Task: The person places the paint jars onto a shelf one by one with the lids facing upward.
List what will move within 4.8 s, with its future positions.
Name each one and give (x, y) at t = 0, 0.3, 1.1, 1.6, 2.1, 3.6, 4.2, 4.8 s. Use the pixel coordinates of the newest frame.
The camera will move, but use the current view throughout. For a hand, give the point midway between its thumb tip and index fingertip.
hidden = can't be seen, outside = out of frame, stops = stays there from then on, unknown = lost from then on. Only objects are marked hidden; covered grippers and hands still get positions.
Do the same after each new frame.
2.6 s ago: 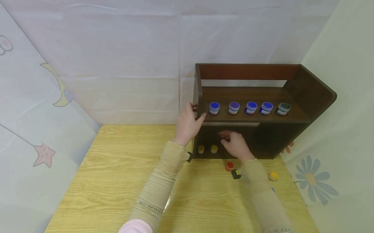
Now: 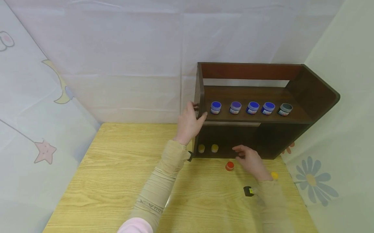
right hand: (239, 154) (238, 158) (234, 165) (233, 168) (234, 170) (232, 167) (232, 162) (234, 160)

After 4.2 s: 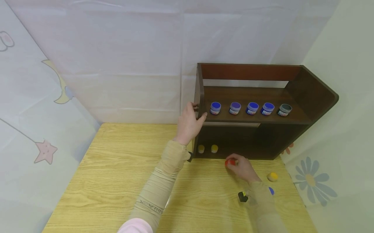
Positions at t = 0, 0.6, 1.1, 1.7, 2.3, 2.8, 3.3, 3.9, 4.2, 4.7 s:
red-lidded paint jar: (231, 162) (232, 160) (234, 157) (237, 152) (240, 148) (242, 142) (240, 140) (236, 140) (233, 141) (230, 146)
right hand: (231, 162) (233, 161) (235, 157) (239, 152) (242, 148) (244, 143) (242, 140) (238, 139) (235, 142) (232, 147)

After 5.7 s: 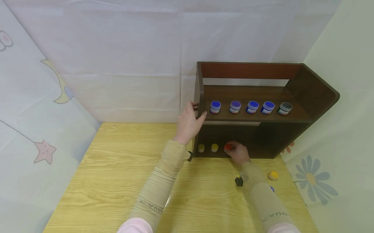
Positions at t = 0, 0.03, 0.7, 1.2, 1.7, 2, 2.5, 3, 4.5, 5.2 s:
right hand: (231, 148) (231, 148) (233, 146) (235, 145) (235, 140) (235, 136) (238, 133) (250, 134) (284, 161) (280, 177)

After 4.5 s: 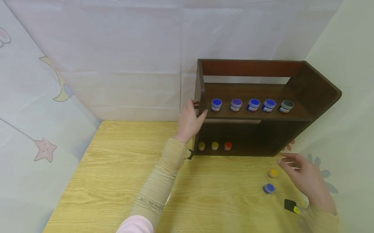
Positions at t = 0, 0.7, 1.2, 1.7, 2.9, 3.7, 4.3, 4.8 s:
blue-lidded paint jar: (268, 188) (268, 188) (268, 188) (269, 188) (270, 188) (269, 183) (269, 175) (267, 171)
right hand: (285, 159) (280, 175) (276, 182) (271, 187) (271, 187) (271, 181) (271, 175) (270, 171)

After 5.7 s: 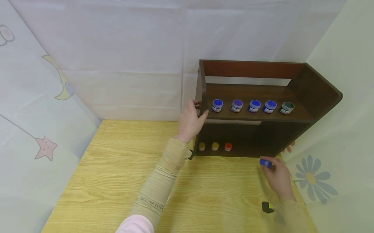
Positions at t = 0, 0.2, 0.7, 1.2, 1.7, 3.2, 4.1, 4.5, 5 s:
blue-lidded paint jar: (266, 163) (265, 161) (266, 155) (264, 151) (261, 147) (260, 134) (257, 132) (253, 133) (248, 139)
right hand: (267, 162) (267, 160) (268, 154) (265, 150) (263, 147) (262, 133) (260, 132) (257, 133) (252, 138)

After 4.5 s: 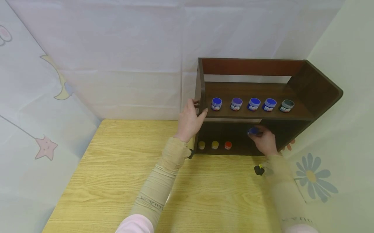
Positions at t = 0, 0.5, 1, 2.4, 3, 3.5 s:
blue-lidded paint jar: (253, 131) (248, 137) (244, 143) stops
right hand: (257, 131) (251, 136) (247, 143) (250, 142) (254, 134) unknown

